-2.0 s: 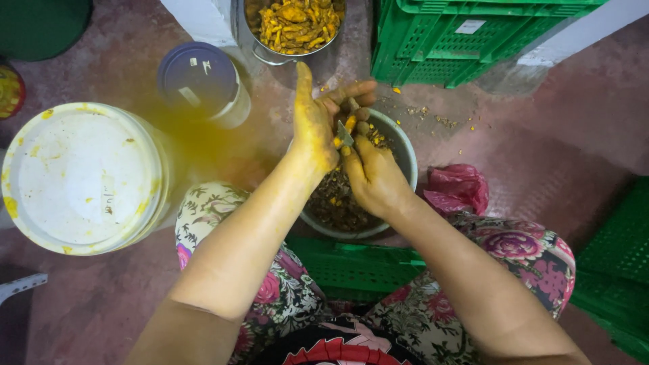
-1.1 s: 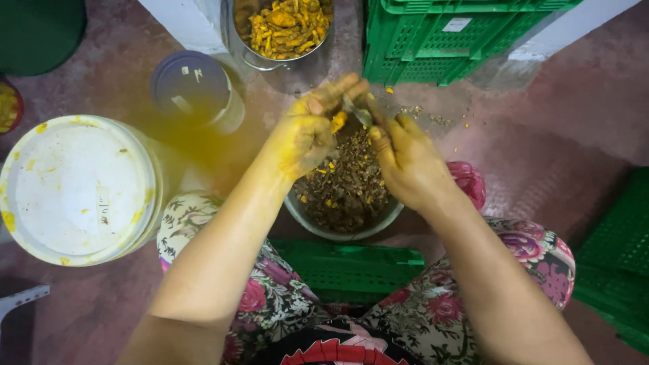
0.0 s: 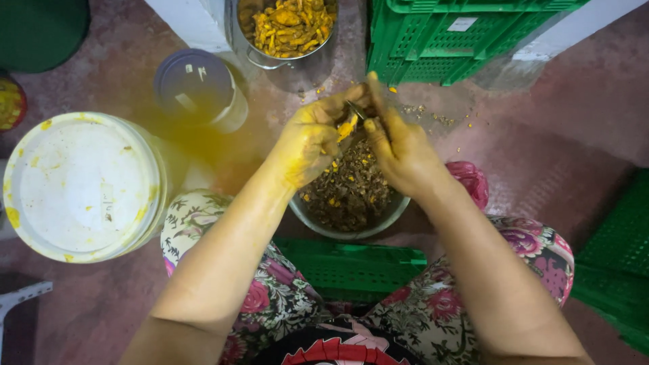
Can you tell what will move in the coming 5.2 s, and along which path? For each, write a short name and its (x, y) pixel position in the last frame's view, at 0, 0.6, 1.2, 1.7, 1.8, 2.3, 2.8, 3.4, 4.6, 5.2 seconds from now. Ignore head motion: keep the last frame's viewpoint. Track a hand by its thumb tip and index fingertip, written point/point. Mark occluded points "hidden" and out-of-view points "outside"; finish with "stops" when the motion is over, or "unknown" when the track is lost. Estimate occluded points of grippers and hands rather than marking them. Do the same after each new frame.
small knife: (361, 115) (359, 120) (375, 117) (366, 117) (367, 116) (358, 126) (351, 121) (343, 127) (370, 100) (476, 89)
partly peeled turmeric root: (346, 127) (346, 136) (343, 124) (346, 116) (346, 118) (333, 122) (337, 117) (338, 116) (345, 116) (331, 129)
left hand: (345, 131)/(368, 92) (340, 153)/(365, 106) (344, 135)/(360, 101) (353, 119)/(365, 91) (361, 120)/(368, 94) (342, 112)/(359, 80) (331, 87)/(361, 80) (318, 89)/(363, 80) (352, 124)/(362, 102) (337, 99)/(323, 62)
right hand: (367, 118)/(370, 70) (368, 130)/(364, 84) (377, 119)/(380, 83) (365, 122)/(366, 99) (369, 123)/(367, 97) (364, 132)/(370, 101) (365, 134)/(373, 95) (346, 136)/(358, 97) (378, 111)/(369, 90) (465, 54)/(437, 48)

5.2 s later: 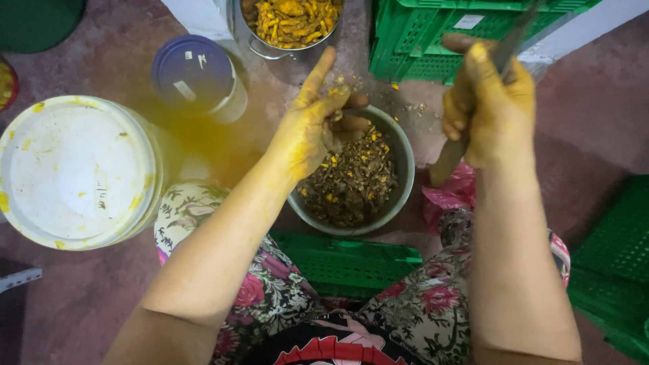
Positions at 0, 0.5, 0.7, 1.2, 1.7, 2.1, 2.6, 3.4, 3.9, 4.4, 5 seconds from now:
small knife: (487, 86) (358, 102) (358, 103) (364, 103) (363, 102) (404, 95) (393, 102) (402, 105) (367, 110) (358, 99) (370, 103)
partly peeled turmeric root: (335, 122) (348, 118) (351, 111) (362, 109) (360, 103) (359, 115) (369, 117) (368, 112) (360, 112) (364, 109) hidden
left hand: (343, 91)/(329, 53) (360, 97)/(362, 90) (357, 95)/(360, 88) (375, 105)/(374, 101) (362, 102)/(368, 97) (383, 110)/(376, 106) (370, 105)/(380, 121) (368, 96)/(372, 102) (361, 110)/(374, 108) (364, 104)/(377, 105) (376, 124)/(384, 119)
right hand: (479, 49)/(448, 42) (361, 114)/(362, 69) (360, 110)/(376, 70) (365, 110)/(378, 93) (366, 108)/(366, 86) (381, 96)/(382, 99) (367, 104)/(369, 105) (379, 108)/(384, 109) (366, 110)/(383, 79) (361, 106)/(373, 94) (371, 112)/(382, 112)

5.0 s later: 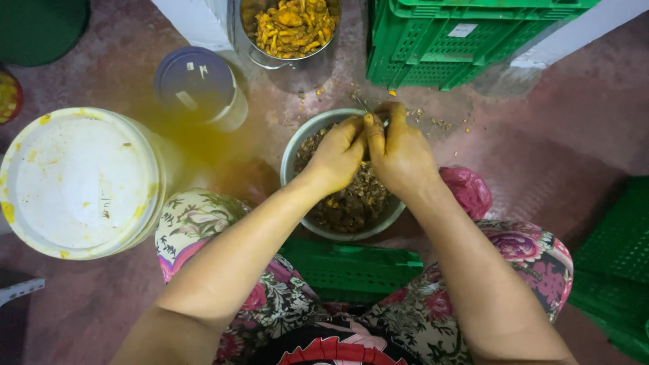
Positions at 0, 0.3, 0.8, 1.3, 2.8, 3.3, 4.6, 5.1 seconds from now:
small knife: (367, 109) (372, 116) (371, 108) (370, 100) (367, 104) (366, 105) (355, 120) (355, 119)
left hand: (373, 129)/(381, 124) (372, 135)/(379, 128) (380, 148)/(384, 144) (372, 131)/(378, 123) (374, 133)/(378, 121) (376, 131)/(375, 118) (371, 140)/(365, 146) (369, 141)/(367, 149)
right hand: (368, 118)/(379, 117) (369, 119)/(384, 121) (378, 107)/(390, 117) (369, 106)/(375, 114) (370, 109)/(375, 113) (368, 111)/(373, 109) (357, 128)/(365, 127) (356, 127)/(365, 128)

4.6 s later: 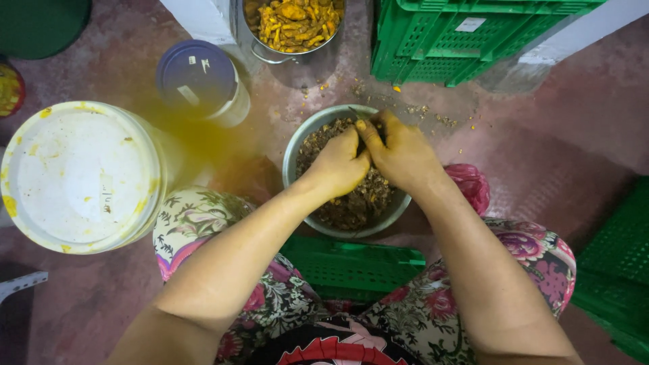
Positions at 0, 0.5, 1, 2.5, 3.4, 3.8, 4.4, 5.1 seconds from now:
small knife: (358, 118) (358, 116) (366, 111) (372, 111) (373, 109) (365, 115) (370, 116) (371, 111)
partly peeled turmeric root: hidden hidden hidden (375, 107) (349, 110) (350, 105) (366, 108) (369, 115)
left hand: (374, 138)/(368, 144) (373, 139)/(370, 147) (373, 140)/(373, 144) (384, 113)/(389, 116) (363, 112)/(362, 104) (359, 102)/(364, 95) (376, 112)/(379, 110) (376, 120)/(377, 124)
right hand: (360, 125)/(369, 125) (360, 125)/(368, 126) (364, 117)/(369, 122) (375, 122)/(393, 80) (374, 120)/(378, 110) (366, 128)/(365, 117) (371, 120)/(379, 81) (375, 123)/(381, 95)

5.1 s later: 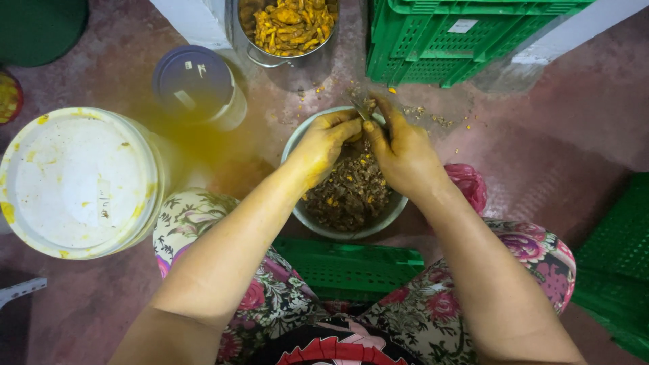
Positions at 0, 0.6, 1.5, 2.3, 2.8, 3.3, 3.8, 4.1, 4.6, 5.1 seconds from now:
small knife: (363, 114) (362, 116) (359, 119) (357, 122) (355, 123) (355, 125) (355, 124) (360, 118) (364, 118) (376, 115)
partly peeled turmeric root: (362, 118) (354, 130) (354, 136) (354, 140) (352, 141) (352, 142) (353, 142) (355, 135) (356, 136) (361, 140)
left hand: (368, 122)/(370, 126) (365, 115)/(369, 118) (364, 118)/(367, 125) (360, 125)/(360, 137) (359, 129)/(360, 141) (357, 140)/(363, 146) (357, 132)/(360, 141) (364, 124)/(364, 131) (367, 122)/(370, 127) (371, 124)/(373, 132)
right hand: (367, 125)/(373, 97) (364, 126)/(373, 104) (364, 128)/(373, 108) (361, 133)/(367, 110) (358, 134)/(362, 112) (355, 134)/(361, 115) (357, 134)/(361, 110) (361, 128)/(367, 112) (364, 125)/(367, 108) (375, 121)/(377, 111)

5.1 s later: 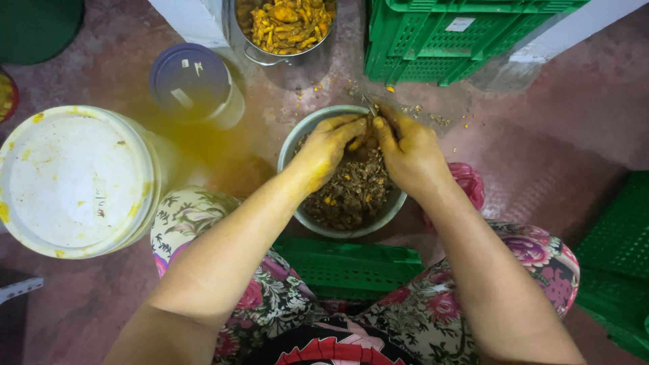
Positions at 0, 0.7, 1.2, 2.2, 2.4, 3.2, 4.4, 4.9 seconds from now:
small knife: (374, 112) (384, 107) (367, 112) (346, 139) (348, 137) (355, 127) (347, 132) (341, 164)
partly peeled turmeric root: (359, 137) (359, 111) (353, 134) (336, 130) (338, 130) (346, 143) stops
left hand: (369, 121)/(372, 129) (362, 109)/(371, 110) (359, 115)/(363, 109) (349, 94)/(350, 105) (349, 93)/(351, 103) (360, 105)/(362, 115) (359, 108)/(360, 114) (356, 111)/(358, 118)
right hand: (373, 118)/(376, 108) (392, 117)/(383, 103) (372, 131)/(376, 121) (337, 166)/(358, 149) (329, 165)/(363, 139) (328, 165)/(362, 130) (331, 171)/(359, 139) (338, 170)/(347, 159)

